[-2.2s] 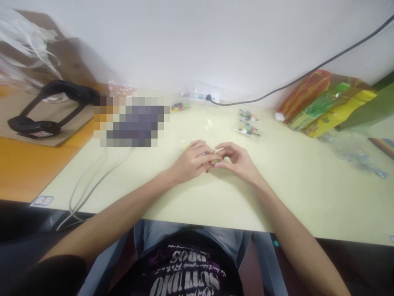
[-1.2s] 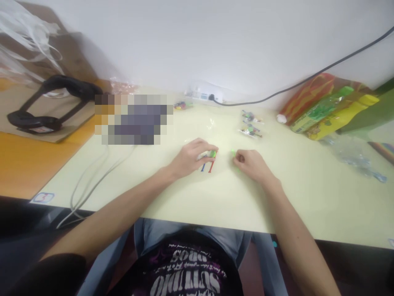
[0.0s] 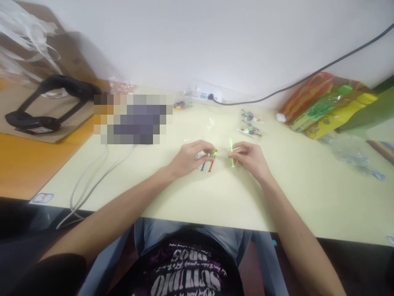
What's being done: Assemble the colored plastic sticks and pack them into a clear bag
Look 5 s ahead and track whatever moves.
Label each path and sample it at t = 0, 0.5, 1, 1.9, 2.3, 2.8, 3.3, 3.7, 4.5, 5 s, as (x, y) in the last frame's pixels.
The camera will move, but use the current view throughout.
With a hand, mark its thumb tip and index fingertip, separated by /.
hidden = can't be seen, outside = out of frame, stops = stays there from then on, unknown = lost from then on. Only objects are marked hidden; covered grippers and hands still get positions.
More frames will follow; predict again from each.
green plastic stick: (232, 153) (231, 153) (225, 158) (224, 159) (224, 161) (223, 161) (223, 160) (222, 157) (227, 156) (226, 156)
small green plastic connector: (214, 154) (215, 153) (218, 160) (219, 161) (219, 162) (219, 164) (220, 163) (220, 156) (225, 157) (223, 157)
left hand: (214, 159)/(215, 153) (214, 159)/(217, 152) (216, 164)/(219, 159) (218, 164)/(221, 159) (218, 165)/(221, 161) (217, 166)/(221, 161) (218, 165)/(221, 160) (219, 163)/(222, 153) (189, 141)/(189, 136) (187, 137)/(187, 138)
right hand: (227, 153)/(233, 152) (229, 152)/(229, 152) (225, 161)/(226, 159) (222, 164)/(224, 164) (222, 165)/(223, 164) (221, 166)/(223, 163) (221, 165)/(221, 158) (222, 158)/(223, 153) (226, 152)/(229, 151) (225, 151)/(228, 152)

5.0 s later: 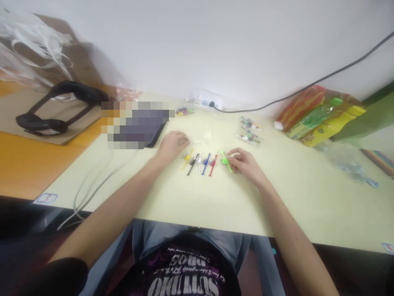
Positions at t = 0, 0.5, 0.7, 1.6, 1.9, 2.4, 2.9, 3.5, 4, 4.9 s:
clear plastic bag: (203, 138) (205, 130) (214, 134) (217, 144) (217, 150) (214, 144) (218, 140) (227, 161) (225, 168) (220, 162)
left hand: (189, 142)/(189, 143) (191, 137)/(191, 137) (201, 145)/(201, 144) (201, 140)/(200, 141) (199, 137)/(196, 140) (195, 134)/(193, 138) (192, 133)/(193, 135) (220, 173)/(229, 160) (223, 187)/(234, 158) (215, 173)/(226, 148)
right hand: (226, 156)/(229, 158) (231, 151)/(231, 154) (229, 154)/(234, 145) (233, 150)/(231, 151) (237, 148)/(231, 150) (240, 147)/(234, 150) (240, 147)/(237, 153) (232, 156)/(229, 161) (231, 158)/(229, 160) (227, 159)/(230, 157)

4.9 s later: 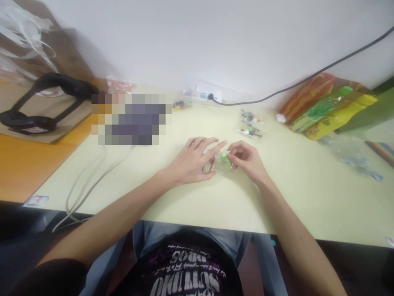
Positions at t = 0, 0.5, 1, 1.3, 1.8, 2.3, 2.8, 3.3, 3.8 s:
clear plastic bag: (219, 161) (217, 161) (213, 154) (185, 130) (183, 130) (185, 137) (188, 140) (193, 147) (196, 154)
yellow plastic stick: (185, 157) (185, 157) (185, 157) (185, 157) (194, 163) (202, 168) (211, 147) (211, 146) (209, 153)
left hand: (214, 171)/(226, 144) (215, 169)/(225, 141) (210, 166)/(220, 137) (186, 142)/(180, 104) (183, 142)/(179, 111) (186, 147)/(186, 119) (189, 150)/(189, 121) (193, 155)/(196, 124) (197, 164)/(204, 130)
right hand: (227, 156)/(230, 153) (227, 157)/(228, 146) (227, 153)/(228, 145) (211, 160)/(213, 158) (181, 162)/(183, 158) (202, 160)/(199, 161) (211, 149)/(210, 144) (214, 149)/(216, 143) (217, 153)/(212, 156)

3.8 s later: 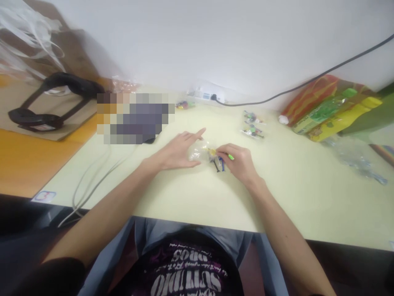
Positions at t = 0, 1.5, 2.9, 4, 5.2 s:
clear plastic bag: (199, 153) (200, 159) (203, 164) (200, 155) (190, 143)
yellow plastic stick: (212, 152) (197, 162) hidden hidden hidden
left hand: (200, 163)/(207, 129) (206, 170)/(213, 139) (206, 175)/(220, 145) (201, 166)/(209, 132) (192, 150)/(193, 121)
right hand: (220, 152)/(215, 155) (207, 161)/(202, 154) (199, 170)/(193, 170) (221, 146)/(221, 150) (209, 160)/(206, 159)

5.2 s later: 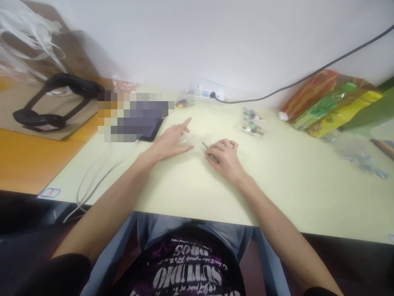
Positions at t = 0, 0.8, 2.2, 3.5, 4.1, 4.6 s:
clear plastic bag: (190, 140) (192, 141) (200, 155) (199, 155) (199, 156) (199, 149)
black plastic stick: (210, 152) (211, 143) (201, 153) (197, 159) (196, 161) (191, 154)
left hand: (192, 147)/(191, 118) (194, 148)/(193, 120) (203, 163)/(212, 134) (204, 167)/(211, 136) (205, 170)/(212, 137) (198, 165)/(204, 129)
right hand: (208, 156)/(205, 156) (218, 149)/(212, 149) (213, 153)/(207, 153) (206, 158)/(201, 162) (201, 161)/(196, 164) (224, 143)/(222, 145)

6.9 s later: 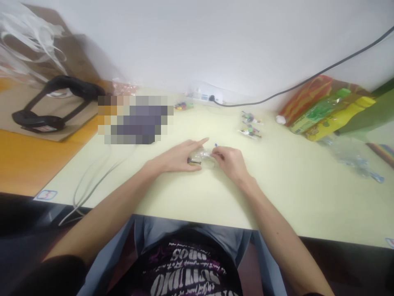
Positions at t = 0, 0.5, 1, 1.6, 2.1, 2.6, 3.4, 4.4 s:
clear plastic bag: (200, 157) (199, 156) (201, 157) (198, 157) (200, 160) (201, 163) (203, 165) (199, 156)
yellow plastic stick: (194, 164) (193, 162) (193, 163) (193, 162) (196, 166) (198, 169) (200, 171) (193, 162)
black plastic stick: (194, 162) (193, 160) (193, 161) (193, 162) (195, 164) (197, 168) (199, 169) (192, 160)
white plastic stick: (207, 155) (207, 154) (207, 155) (202, 155) (203, 157) (201, 161) hidden hidden
left hand: (200, 168)/(210, 139) (200, 167)/(208, 138) (200, 168)/(209, 142) (200, 169)/(210, 142) (202, 172)/(212, 141) (204, 176)/(217, 142) (207, 177)/(219, 143) (199, 167)/(207, 136)
right hand: (213, 155)/(211, 156) (215, 152)/(211, 153) (217, 151)/(210, 150) (212, 154)/(212, 158) (213, 152)/(214, 156) (210, 157)/(212, 154) (208, 155)/(211, 151) (220, 148)/(219, 146)

